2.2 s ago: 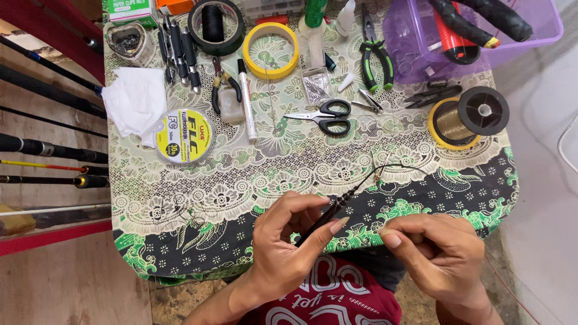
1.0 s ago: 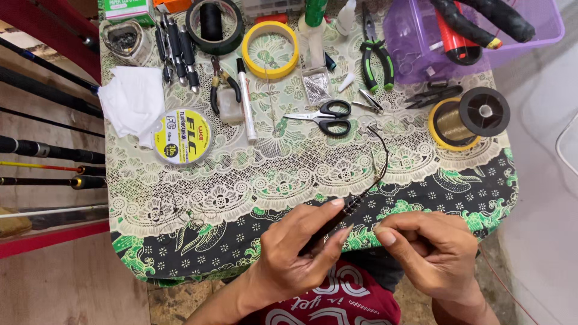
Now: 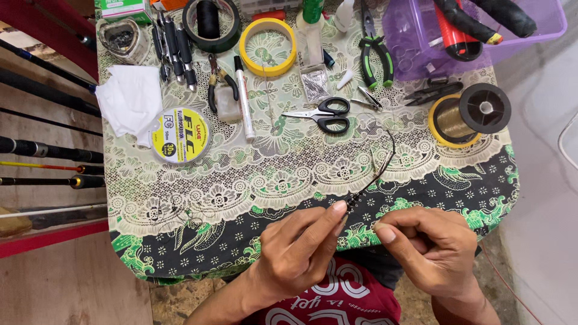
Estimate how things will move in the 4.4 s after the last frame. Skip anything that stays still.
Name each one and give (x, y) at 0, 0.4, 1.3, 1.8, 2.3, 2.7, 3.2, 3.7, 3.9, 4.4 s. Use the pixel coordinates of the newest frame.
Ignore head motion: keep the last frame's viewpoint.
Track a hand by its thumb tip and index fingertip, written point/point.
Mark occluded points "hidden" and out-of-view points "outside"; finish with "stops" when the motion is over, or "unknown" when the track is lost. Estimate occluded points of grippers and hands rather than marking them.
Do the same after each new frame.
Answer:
black fishing rod tip section with cord: (349, 203) (351, 202) (352, 201) (352, 199) (349, 200) (340, 199) (330, 206) (327, 203) (329, 205) (329, 207)
left hand: (338, 222)/(339, 204) (338, 220)/(340, 205) (337, 218)/(344, 208) (334, 221)/(342, 207) (336, 221)/(337, 205) (332, 225)/(333, 202) (316, 222)/(328, 197) (315, 219)/(324, 193) (315, 221)/(328, 194) (319, 230)/(329, 199)
right hand: (381, 226)/(381, 232) (381, 226)/(382, 232) (381, 228)/(381, 235) (380, 229)/(374, 221) (379, 225)/(375, 220) (374, 234)/(363, 227) (374, 232)/(371, 226) (372, 240)/(370, 229) (372, 232)/(370, 224) (373, 233)/(372, 226)

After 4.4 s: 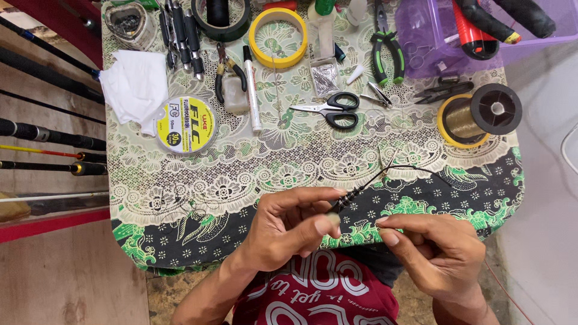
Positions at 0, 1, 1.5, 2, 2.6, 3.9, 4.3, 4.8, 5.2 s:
left hand: (331, 225)/(342, 194) (335, 224)/(339, 199) (343, 226)/(341, 200) (338, 222)/(341, 197) (332, 219)/(347, 198) (330, 222)/(343, 198) (328, 218)/(347, 192) (337, 224)/(328, 212) (335, 221)/(327, 208)

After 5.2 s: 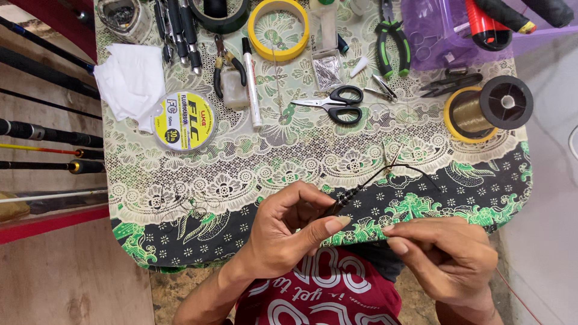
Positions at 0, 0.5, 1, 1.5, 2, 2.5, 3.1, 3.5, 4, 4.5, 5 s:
black fishing rod tip section with cord: (339, 204) (346, 203) (346, 204) (344, 202) (347, 203) (350, 207) (353, 210) (353, 211) (347, 211) (356, 210) (346, 209)
left hand: (339, 224)/(330, 210) (333, 219)/(339, 213) (338, 225)/(336, 217) (347, 225)/(340, 207) (348, 227)/(337, 212) (348, 231)/(336, 217) (339, 227)/(345, 221) (349, 233)/(350, 216) (368, 224)/(364, 214) (374, 217)/(370, 217) (366, 216)/(362, 209)
right hand: (393, 236)/(394, 230) (396, 225)/(402, 215) (398, 226)/(404, 217) (399, 237)/(404, 227) (407, 246)/(409, 238) (401, 238)/(406, 226) (396, 236)/(401, 223) (388, 226)/(393, 213) (377, 216)/(379, 205) (388, 216)/(388, 214) (315, 91)/(319, 93)

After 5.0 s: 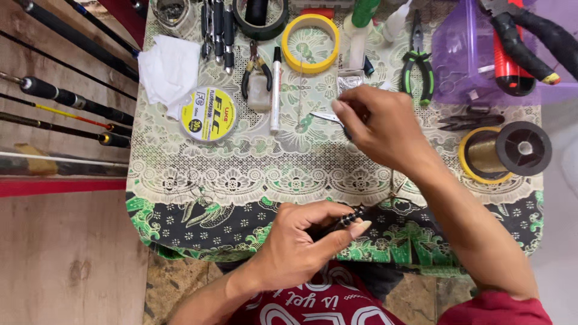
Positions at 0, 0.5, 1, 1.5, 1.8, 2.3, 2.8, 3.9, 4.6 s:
black fishing rod tip section with cord: (343, 221) (332, 210) (329, 208) (322, 208) (318, 207) (305, 197) (299, 199) (304, 200) (304, 200)
thin metal needle: (300, 93) (296, 85) (243, 136) (233, 138) (233, 138) (257, 136) (376, 224) (343, 224) (346, 224)
left hand: (361, 231)/(359, 225) (344, 217)/(345, 212) (337, 212)/(347, 206) (329, 212)/(339, 206) (325, 211)/(337, 204) (316, 205)/(324, 198) (312, 206)/(314, 204) (315, 207)/(316, 198) (316, 206)/(316, 198)
right hand: (334, 107)/(339, 109) (301, 85)/(310, 95) (252, 140)/(256, 142) (243, 141)/(248, 143) (242, 141)/(247, 142) (267, 143)/(273, 143) (391, 233)/(400, 226) (360, 235)/(371, 232) (367, 238)/(376, 232)

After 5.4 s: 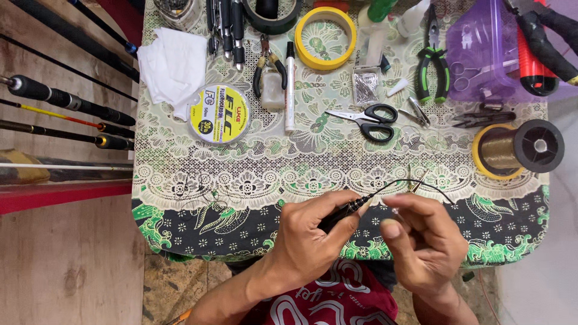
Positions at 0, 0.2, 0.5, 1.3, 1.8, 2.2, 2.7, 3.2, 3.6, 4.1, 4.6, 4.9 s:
black fishing rod tip section with cord: (349, 209) (354, 210) (355, 212) (340, 206) (343, 211) (343, 210) (341, 211) (340, 206) (361, 215) (369, 222) (370, 226) (367, 226)
thin metal needle: (382, 209) hidden hidden hidden (265, 140) (253, 138) (255, 139) (337, 158) (446, 222) (443, 253) (436, 257) (423, 266)
left hand: (360, 212)/(360, 198) (361, 215)/(365, 199) (363, 216)/(375, 193) (352, 211)/(354, 195) (352, 216)/(355, 203) (352, 214)/(356, 201) (350, 214)/(355, 201) (355, 212)/(353, 202) (379, 224)/(375, 212) (386, 231)/(382, 214) (364, 241)/(362, 199) (365, 246)/(352, 203)
right hand: (389, 221)/(391, 201) (376, 214)/(375, 195) (374, 209)/(373, 204) (399, 148)/(392, 152) (270, 146)/(272, 146) (259, 143)/(262, 144) (262, 143)/(266, 144) (343, 165)/(344, 165) (461, 235)/(460, 228) (459, 268)/(462, 257) (451, 272)/(453, 261) (431, 273)/(438, 266)

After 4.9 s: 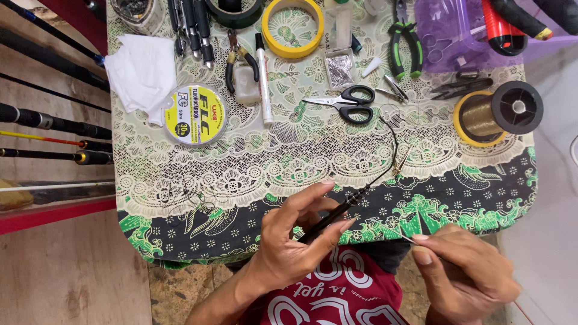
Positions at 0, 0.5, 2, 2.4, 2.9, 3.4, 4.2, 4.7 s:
black fishing rod tip section with cord: (345, 206) (344, 204) (346, 203) (342, 200) (345, 201) (356, 221) (352, 218) (347, 205)
thin metal needle: (408, 239) (378, 218) (379, 217) (418, 221) (335, 176) (263, 138) (234, 137) (288, 143)
left hand: (347, 226)/(327, 184) (344, 223)/(327, 185) (344, 221)/(327, 183) (334, 218)/(331, 181) (338, 221)/(338, 195) (346, 241)/(347, 219) (343, 236)/(342, 215) (342, 225)/(337, 208)
right hand: (416, 245)/(423, 237) (401, 234)/(407, 229) (402, 232)/(407, 228) (432, 232)/(436, 225) (425, 177)/(423, 186) (267, 148)/(271, 149) (241, 141)/(249, 143) (298, 151)/(302, 153)

